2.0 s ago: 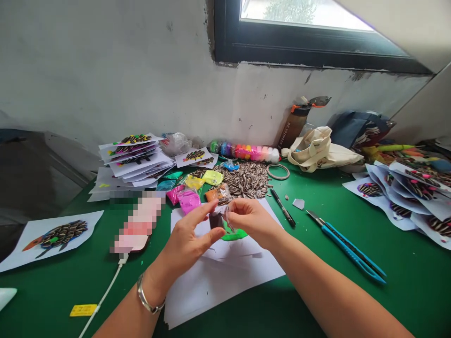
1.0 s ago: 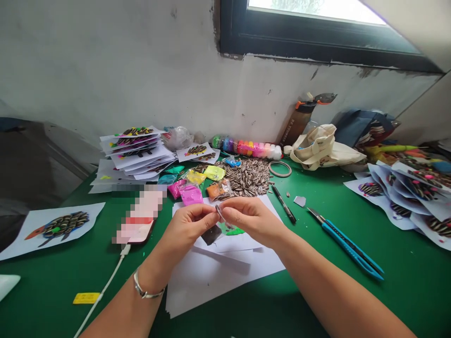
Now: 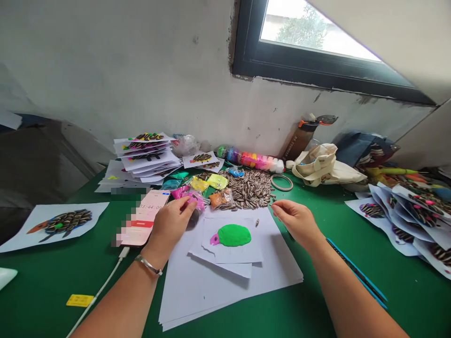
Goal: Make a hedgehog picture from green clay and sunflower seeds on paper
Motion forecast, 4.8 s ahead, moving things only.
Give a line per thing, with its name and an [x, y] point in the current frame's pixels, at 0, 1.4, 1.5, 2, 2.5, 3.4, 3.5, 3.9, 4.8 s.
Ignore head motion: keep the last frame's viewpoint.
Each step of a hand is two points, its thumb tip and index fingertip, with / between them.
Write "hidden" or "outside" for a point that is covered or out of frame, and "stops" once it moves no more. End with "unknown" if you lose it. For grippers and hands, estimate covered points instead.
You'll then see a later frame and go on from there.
small plastic bag of black clay: [192, 217] [176, 207] stops
small plastic bag of yellow clay: [199, 184] [199, 184] [199, 184] [199, 184] [199, 184] [199, 184] [199, 184] [195, 183] [212, 222]
left hand: [196, 201]/[194, 200] [213, 238]/[221, 247] [212, 239]/[219, 248] [210, 238]/[219, 246] [203, 222]/[209, 222] [194, 217]/[199, 214] [193, 217]/[198, 217] [193, 219]/[197, 224] [215, 214]/[219, 219]
right hand: [272, 208]/[269, 211] [264, 221]/[258, 226] [264, 221]/[258, 226] [264, 221]/[259, 227] [263, 218]/[259, 222] [216, 184]/[215, 188] [206, 179]/[207, 181] [196, 184]/[198, 183] [209, 210]/[215, 213]

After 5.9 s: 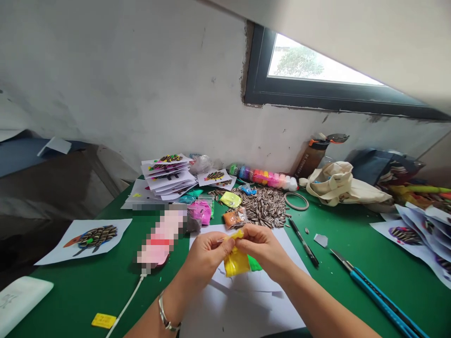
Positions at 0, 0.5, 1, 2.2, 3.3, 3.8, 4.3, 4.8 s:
small plastic bag of yellow clay: [236, 258] [235, 260] [236, 265] [236, 263] [233, 249] [236, 254] [238, 252] [231, 248]
left hand: [239, 240]/[236, 256] [241, 243]/[239, 248] [238, 242]/[237, 255] [238, 246]/[232, 254] [235, 248]/[241, 247] [233, 252]/[240, 258] [230, 251]/[236, 258] [231, 239]/[235, 246]
right hand: [234, 241]/[240, 247] [233, 243]/[242, 244] [236, 243]/[239, 246] [239, 248]/[248, 249] [234, 246]/[237, 243] [245, 245]/[246, 255] [249, 243]/[249, 252] [248, 231]/[243, 232]

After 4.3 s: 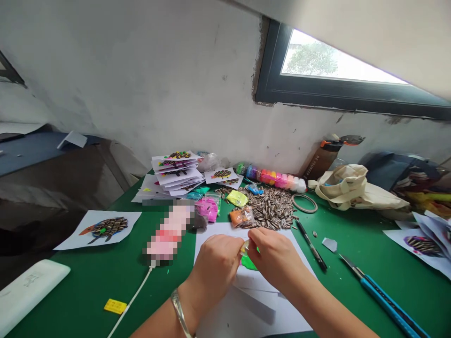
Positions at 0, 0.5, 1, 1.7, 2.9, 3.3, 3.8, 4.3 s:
small plastic bag of yellow clay: [243, 249] [237, 244] [239, 249] [239, 250] [227, 237] stops
left hand: [236, 248]/[241, 255] [237, 236]/[241, 243] [242, 238]/[244, 246] [241, 239]/[242, 250] [227, 226]/[229, 233] [227, 226]/[228, 235] [226, 226]/[228, 234] [228, 225]/[229, 231]
right hand: [255, 241]/[255, 250] [255, 229]/[250, 230] [255, 230]/[254, 235] [254, 228]/[259, 238] [249, 237]/[251, 247] [241, 244]/[245, 256] [238, 247]/[244, 258] [237, 248]/[239, 260]

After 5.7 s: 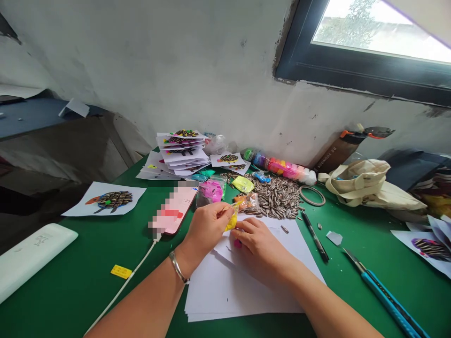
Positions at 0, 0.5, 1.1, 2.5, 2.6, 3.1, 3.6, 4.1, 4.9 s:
small plastic bag of yellow clay: [231, 221] [231, 220] [231, 220] [232, 224] [232, 224] [232, 228] [232, 228] [231, 227] [247, 239]
left hand: [232, 209]/[233, 217] [231, 209]/[232, 218] [232, 209]/[234, 214] [233, 211]/[231, 223] [234, 212]/[231, 224] [233, 213]/[235, 222] [234, 214]/[236, 221] [235, 213]/[236, 217] [253, 220]/[244, 238]
right hand: [239, 241]/[236, 246] [246, 245]/[231, 245] [257, 243]/[238, 236] [247, 245]/[233, 247] [245, 246]/[233, 250] [250, 247]/[234, 250] [258, 246]/[236, 247] [259, 240]/[239, 239] [253, 225]/[257, 233]

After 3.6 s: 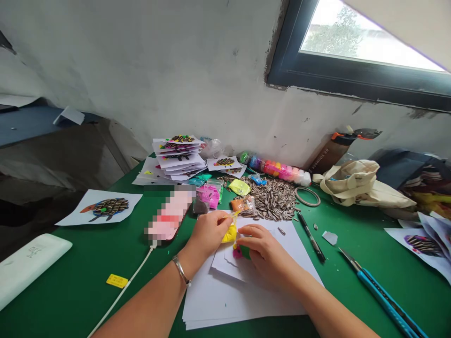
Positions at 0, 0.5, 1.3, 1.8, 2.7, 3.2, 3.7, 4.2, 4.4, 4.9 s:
small plastic bag of yellow clay: [229, 232] [229, 231] [244, 243] [246, 242] [236, 227] [226, 218] [226, 213] [219, 211] [215, 213] [212, 219]
paper with green clay hedgehog: [245, 256] [245, 256] [245, 256] [245, 256] [245, 256] [245, 256] [257, 242] [254, 251] [254, 261] [254, 261]
left hand: [231, 218]/[233, 225] [232, 217]/[233, 221] [248, 224]/[240, 242] [248, 222]/[243, 240] [237, 213]/[238, 221] [228, 205]/[226, 214] [226, 202]/[223, 211] [221, 201]/[218, 197] [209, 199]/[204, 179] [195, 202]/[199, 185]
right hand: [256, 250]/[233, 251] [256, 244]/[237, 243] [249, 229]/[253, 236] [251, 226]/[247, 223] [262, 214]/[253, 212] [277, 254]/[269, 237] [260, 264]/[260, 228] [259, 261]/[260, 229] [260, 259]/[260, 230] [262, 253]/[258, 232]

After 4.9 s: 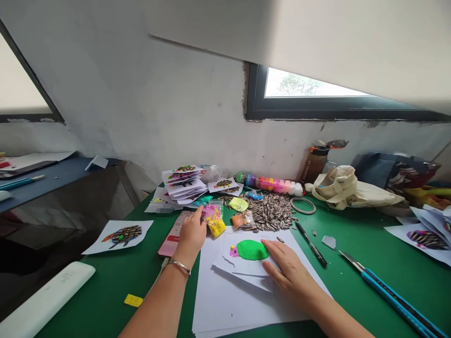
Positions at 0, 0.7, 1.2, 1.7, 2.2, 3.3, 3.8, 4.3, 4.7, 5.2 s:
small plastic bag of black clay: hidden [201, 220] [243, 246] [250, 242] [254, 241] [263, 247] [263, 251] [261, 251] [261, 245] [264, 243]
left hand: [201, 221]/[204, 206] [200, 211]/[201, 196] [249, 239]/[245, 220] [254, 241]/[254, 242] [256, 241]/[257, 245] [257, 243]/[257, 250] [257, 245]/[260, 247] [255, 246]/[256, 251] [253, 245]/[258, 242] [253, 248]/[259, 250]
right hand: [265, 263]/[260, 243] [275, 250]/[271, 236] [248, 246]/[241, 245] [249, 244]/[248, 246] [252, 240]/[250, 241] [256, 243]/[261, 250] [256, 245]/[263, 252] [254, 246]/[255, 252] [265, 242]/[262, 232] [267, 244]/[260, 246]

